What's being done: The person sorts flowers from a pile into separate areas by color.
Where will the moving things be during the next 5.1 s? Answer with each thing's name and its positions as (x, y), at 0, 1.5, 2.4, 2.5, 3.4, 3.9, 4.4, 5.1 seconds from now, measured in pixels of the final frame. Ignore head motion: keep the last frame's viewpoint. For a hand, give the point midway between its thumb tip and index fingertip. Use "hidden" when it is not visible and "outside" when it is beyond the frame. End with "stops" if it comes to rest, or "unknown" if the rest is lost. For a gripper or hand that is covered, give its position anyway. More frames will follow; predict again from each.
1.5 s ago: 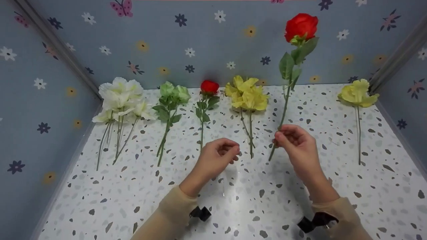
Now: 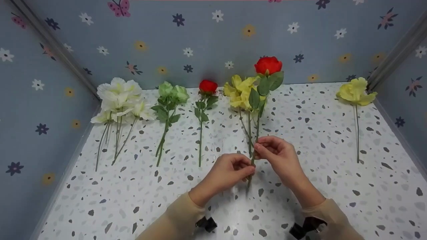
red rose with leafy stem: (262, 101) (203, 112) stops
yellow flower with long stem: (357, 107) (357, 107) (352, 96) (347, 90) (247, 93) (231, 98) (237, 94) (224, 94)
left hand: (250, 166) (206, 149) (204, 145) (204, 142) (232, 140) (232, 140) (236, 144) (235, 143)
right hand: (251, 141) (356, 138) (342, 130) (336, 126) (242, 152) (230, 165) (232, 162) (235, 160)

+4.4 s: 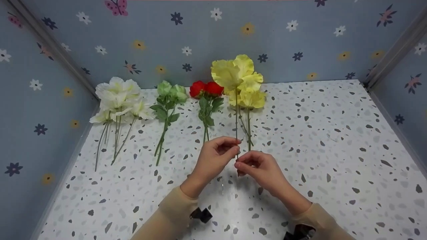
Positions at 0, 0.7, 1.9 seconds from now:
yellow flower with long stem: (236, 93) (223, 93) (260, 98)
left hand: (235, 142) (234, 142) (248, 126)
right hand: (232, 161) (234, 158) (308, 125)

